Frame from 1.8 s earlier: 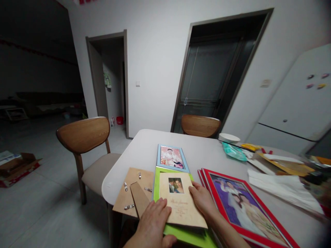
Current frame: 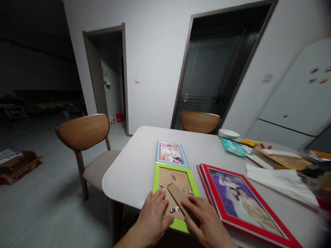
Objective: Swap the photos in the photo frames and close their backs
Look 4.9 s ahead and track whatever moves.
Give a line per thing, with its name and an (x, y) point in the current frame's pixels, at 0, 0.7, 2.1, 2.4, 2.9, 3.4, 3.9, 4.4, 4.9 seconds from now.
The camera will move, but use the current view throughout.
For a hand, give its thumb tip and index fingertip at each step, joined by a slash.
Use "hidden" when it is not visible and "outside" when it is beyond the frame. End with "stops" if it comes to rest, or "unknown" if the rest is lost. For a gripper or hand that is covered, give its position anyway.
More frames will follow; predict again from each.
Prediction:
green photo frame: (176, 196) (177, 196) (176, 195) (176, 195) (175, 195) (174, 194) (174, 194) (177, 196) (208, 182)
brown backing board of green frame: (175, 194) (176, 195) (176, 192) (175, 193) (173, 194) (172, 194) (173, 194) (177, 194) (220, 179)
left hand: (172, 219)/(172, 204) (174, 236)/(169, 212) (170, 235)/(166, 213) (169, 234)/(165, 212) (169, 235)/(165, 213) (170, 236)/(166, 213) (171, 234)/(168, 206) (178, 234)/(177, 212) (208, 217)/(199, 208)
right hand: (187, 215)/(181, 203) (191, 192)/(189, 199) (166, 188)/(162, 188) (161, 193)/(161, 192) (176, 174)/(174, 176) (171, 170)/(169, 172) (172, 169)/(172, 171) (189, 171)/(186, 168) unknown

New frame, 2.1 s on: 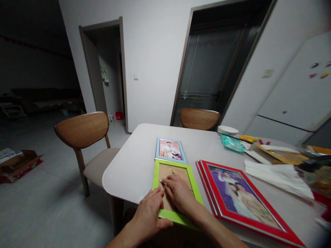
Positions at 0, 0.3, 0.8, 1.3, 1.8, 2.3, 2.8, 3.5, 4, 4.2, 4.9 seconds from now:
green photo frame: (176, 191) (175, 191) (174, 191) (173, 191) (173, 191) (176, 192) (206, 178) (245, 193) (231, 182) (227, 179) (228, 180)
brown backing board of green frame: (175, 189) (175, 189) (173, 191) (173, 191) (173, 191) (176, 191) (198, 174) hidden hidden hidden hidden
photo of girl in yellow dress: hidden hidden hidden hidden hidden hidden hidden (244, 192) (231, 181) (226, 178) (227, 179)
light blue photo frame: (171, 150) (171, 150) (171, 150) (171, 150) (171, 150) (171, 150) (171, 150) (171, 150) (171, 150) (171, 150) (170, 171)
pink portrait photo: (171, 149) (171, 149) (171, 149) (171, 149) (171, 149) (171, 149) (171, 149) (171, 149) (171, 149) (171, 149) (170, 169)
left hand: (169, 229)/(166, 209) (168, 229)/(165, 208) (169, 229)/(165, 209) (170, 231)/(166, 209) (171, 229)/(167, 202) (177, 228)/(176, 208) (207, 212)/(197, 203) (230, 225)/(221, 194) (210, 206)/(215, 181) (211, 202)/(203, 172) (184, 209)/(178, 186)
right hand: (165, 185)/(162, 185) (161, 189)/(161, 189) (175, 171)/(174, 173) (170, 167)/(169, 169) (172, 166)/(172, 168) (188, 168)/(185, 165) unknown

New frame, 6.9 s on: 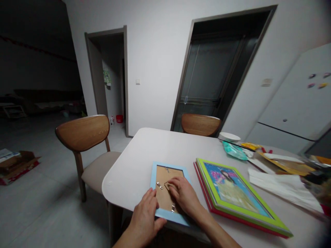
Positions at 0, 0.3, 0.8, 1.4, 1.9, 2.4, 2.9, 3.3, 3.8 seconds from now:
brown backing board of blue frame: (171, 189) (171, 190) (173, 190) (171, 190) (171, 188) (169, 189) (172, 180) (141, 180) (131, 183)
left hand: (160, 222)/(160, 209) (160, 221)/(160, 210) (161, 223)/(159, 209) (161, 223)/(160, 208) (160, 221)/(160, 206) (159, 221)/(159, 206) (160, 203)/(159, 184) (132, 180)/(132, 173) (130, 184)/(131, 173)
right hand: (170, 187)/(167, 184) (177, 209)/(171, 206) (185, 189)/(183, 192) (183, 185)/(181, 188) (167, 171)/(165, 168) (173, 187)/(172, 179) (178, 189)/(174, 182) (181, 187)/(179, 178) (190, 184)/(191, 172)

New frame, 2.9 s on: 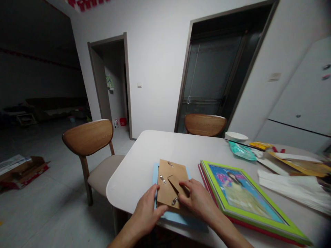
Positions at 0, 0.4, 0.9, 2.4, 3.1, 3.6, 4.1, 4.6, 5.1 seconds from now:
brown backing board of blue frame: (173, 184) (143, 184) (133, 188) (128, 188) stops
pink portrait photo: hidden (174, 192) (174, 192) (154, 190) (161, 178) (179, 196) (173, 194) stops
left hand: (163, 208)/(161, 188) (135, 184)/(134, 177) (133, 189)/(134, 177) (143, 204)/(141, 187) (156, 185)/(157, 177) (165, 218)/(167, 200) (166, 212)/(172, 209) (144, 213)/(145, 193) (125, 209)/(128, 189)
right hand: (180, 194)/(177, 186) (184, 191)/(183, 182) (193, 187)/(194, 175) (174, 192)/(173, 181) (177, 182)/(181, 175) (192, 185)/(190, 176) (185, 188)/(184, 178) (169, 197)/(166, 189) (140, 207)/(135, 194)

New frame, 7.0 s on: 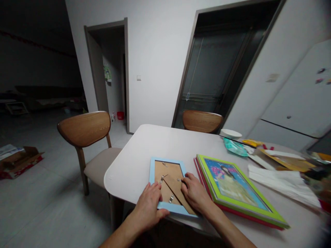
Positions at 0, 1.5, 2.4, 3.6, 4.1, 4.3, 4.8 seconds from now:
green photo frame: (232, 185) (232, 185) (232, 185) (232, 185) (232, 185) (232, 185) (194, 175)
light blue photo frame: (171, 185) (170, 186) (171, 188) (179, 166) (247, 172) (247, 183) (197, 160)
pink portrait photo: hidden hidden hidden hidden (240, 171) (241, 181) (195, 160)
stack of red photo frames: (230, 211) (230, 211) (230, 211) (230, 211) (230, 211) (230, 211) (192, 182)
left hand: (167, 215)/(164, 202) (164, 216)/(162, 205) (163, 220)/(162, 205) (179, 186)/(176, 180) (225, 192)/(214, 168) (224, 201)/(214, 177) (173, 179)/(172, 159)
right hand: (182, 181)/(181, 185) (167, 188)/(161, 187) (168, 170)/(166, 169) (182, 183)/(173, 179) (261, 176)/(250, 169) (262, 184)/(253, 180) (209, 167)/(204, 167)

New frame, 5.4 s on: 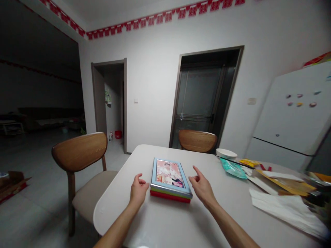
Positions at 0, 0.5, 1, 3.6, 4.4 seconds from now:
light blue photo frame: (170, 175) (170, 175) (170, 175) (182, 246) (180, 245)
left hand: (150, 183)/(145, 170) (185, 180)/(167, 153) (160, 157)/(171, 180) outside outside/(164, 247)
right hand: (188, 175)/(192, 165) (182, 177)/(186, 154) (191, 158)/(190, 180) unknown

